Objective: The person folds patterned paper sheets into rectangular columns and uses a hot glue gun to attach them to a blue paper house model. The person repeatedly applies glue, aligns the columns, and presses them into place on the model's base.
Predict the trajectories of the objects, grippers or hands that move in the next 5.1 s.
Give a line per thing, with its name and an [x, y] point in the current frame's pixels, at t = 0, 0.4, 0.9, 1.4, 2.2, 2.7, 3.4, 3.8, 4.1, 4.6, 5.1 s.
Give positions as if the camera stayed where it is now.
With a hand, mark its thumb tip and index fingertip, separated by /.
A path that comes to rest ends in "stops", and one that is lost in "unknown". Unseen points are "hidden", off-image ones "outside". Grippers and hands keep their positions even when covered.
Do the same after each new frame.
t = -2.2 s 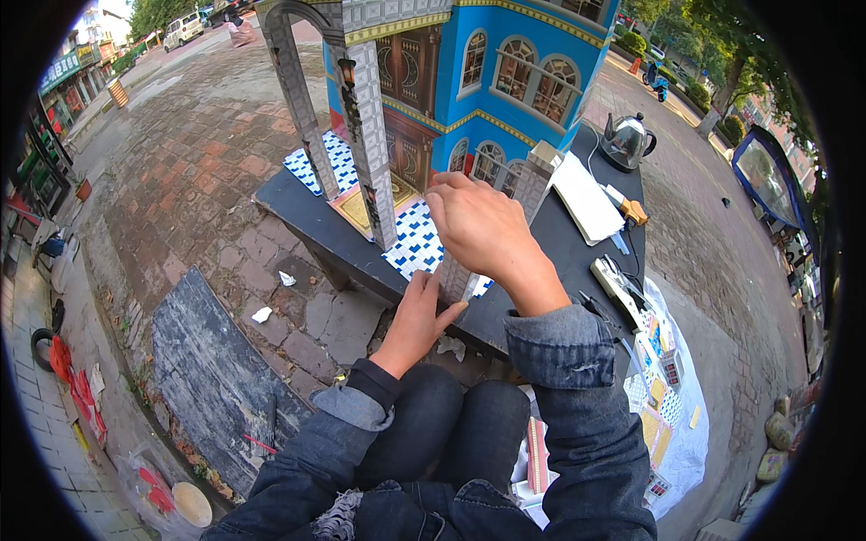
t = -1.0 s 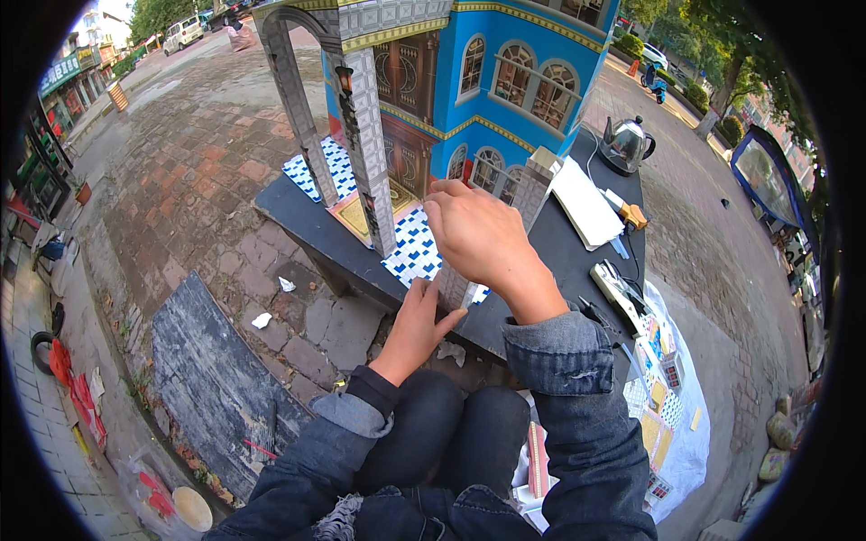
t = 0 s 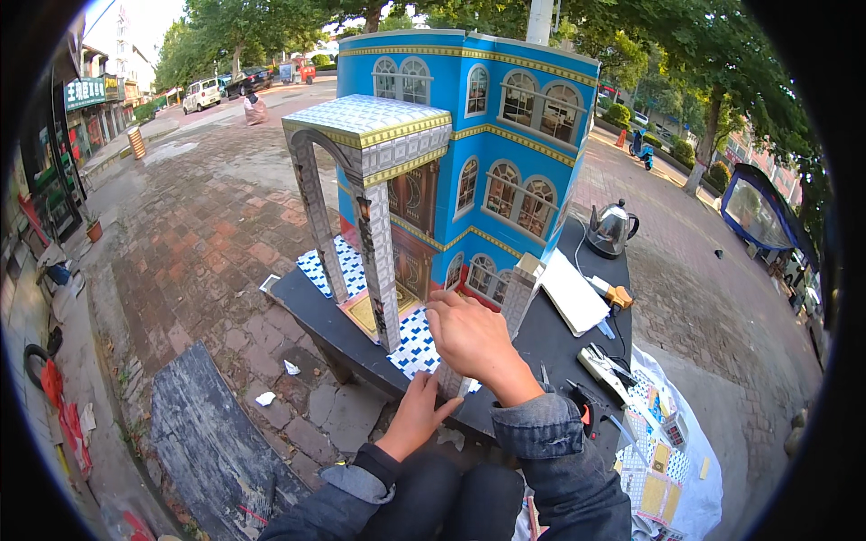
grey brick-patterned paper column: [452, 380] [459, 360] [458, 356] [457, 369] stops
left hand: [458, 402]/[440, 381] [458, 400]/[441, 378] [452, 358]/[433, 314] [463, 345]/[462, 331] [464, 347]/[455, 335] [464, 345]/[457, 336] [463, 317]/[459, 313] [458, 312]/[451, 311] [460, 312]/[452, 311] [457, 317]/[452, 317] [464, 330]/[461, 321]
right hand: [432, 316]/[436, 315] [452, 296]/[453, 274] [491, 350]/[483, 335] [477, 361]/[473, 345] [489, 354]/[481, 328] [479, 318]/[483, 316] [477, 321]/[478, 315] [472, 318]/[475, 314] [474, 318]/[476, 314] [474, 320]/[477, 313] [481, 321]/[486, 319]

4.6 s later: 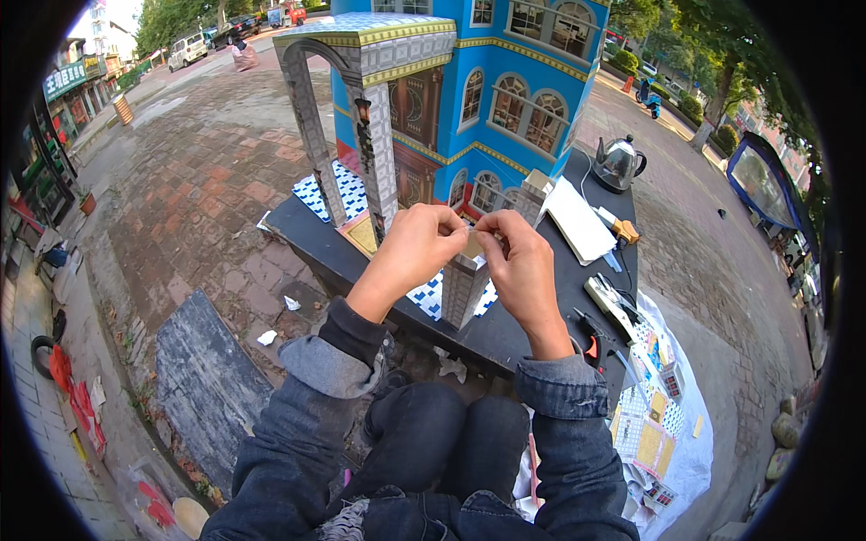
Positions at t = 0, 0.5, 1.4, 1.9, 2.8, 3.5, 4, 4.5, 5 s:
left hand: [463, 233]/[457, 234] [470, 245]/[467, 237] [462, 236]/[454, 236] [466, 234]/[457, 235] [458, 272]/[465, 263] [463, 243]/[473, 235] [471, 235]/[476, 234] [471, 229]/[481, 232] [466, 232]/[475, 213]
right hand: [481, 236]/[484, 228] [488, 237]/[493, 235] [481, 239]/[481, 235] [477, 236]/[482, 231] [489, 252]/[479, 246] [491, 274]/[480, 248] [484, 241]/[486, 247] [490, 239]/[489, 244] [497, 259]/[495, 234]

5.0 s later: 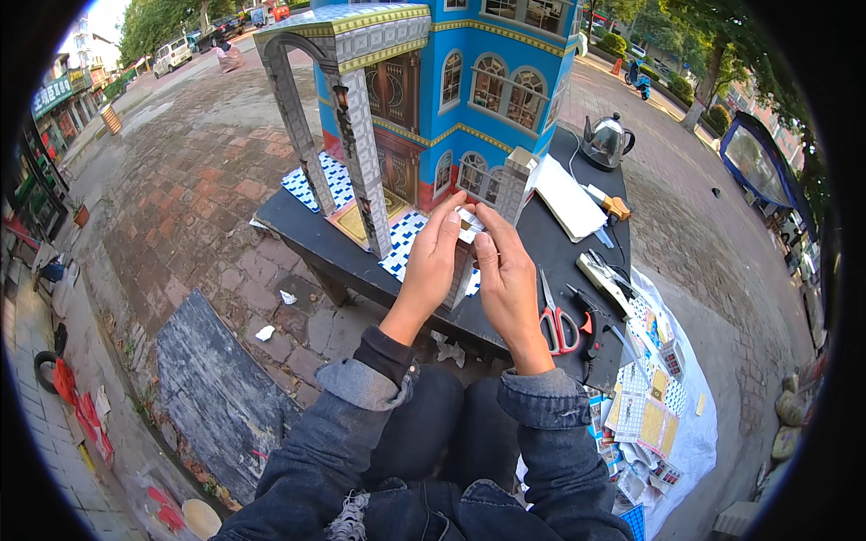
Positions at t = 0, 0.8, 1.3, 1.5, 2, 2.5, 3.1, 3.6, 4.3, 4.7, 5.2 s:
left hand: [451, 210]/[460, 193] [502, 182]/[511, 161] [507, 159]/[511, 162] [514, 157]/[508, 162] [511, 155]/[503, 160] [513, 156]/[508, 158] [512, 156]/[512, 163] [513, 157]/[513, 167] [515, 162]/[512, 165] [513, 157]/[514, 160] [520, 161]/[516, 162]
right hand: [483, 235]/[481, 212] [522, 188]/[527, 173] [527, 178]/[527, 176] [531, 174]/[528, 166] [525, 162]/[525, 158] [525, 164]/[529, 161] [527, 161]/[529, 157] [524, 164]/[522, 158] [532, 169]/[533, 155] [518, 169]/[527, 165] [527, 170]/[527, 167]

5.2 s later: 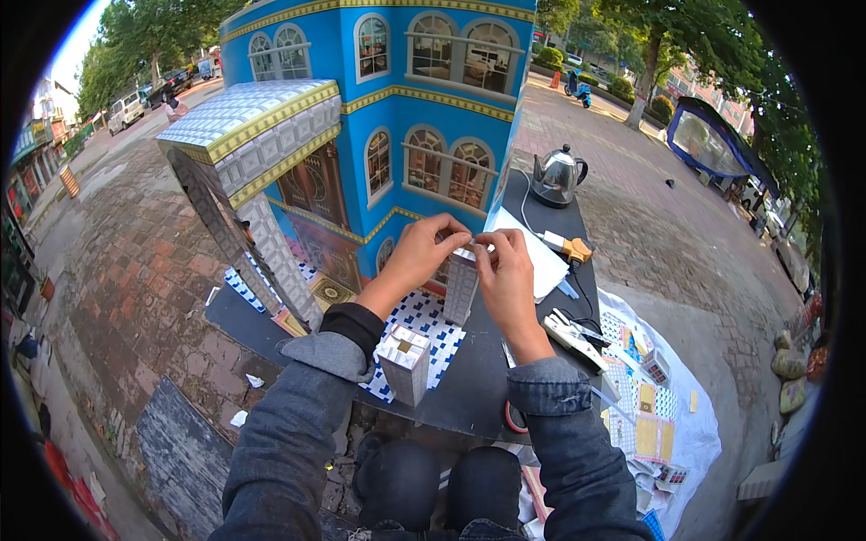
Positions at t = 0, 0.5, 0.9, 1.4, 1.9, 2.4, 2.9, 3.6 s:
left hand: [468, 237]/[464, 236] [460, 256]/[467, 243] [458, 258]/[468, 244] [384, 279]/[388, 263] [448, 488]/[445, 505] [603, 534]/[580, 539] [661, 488]/[645, 501] [655, 478]/[656, 475]
right hand: [477, 247]/[477, 242] [472, 259]/[474, 241] [477, 268]/[475, 245] [497, 270]/[501, 255] [453, 478]/[466, 483] [592, 540]/[611, 536] [655, 494]/[654, 496] [655, 491]/[659, 472]

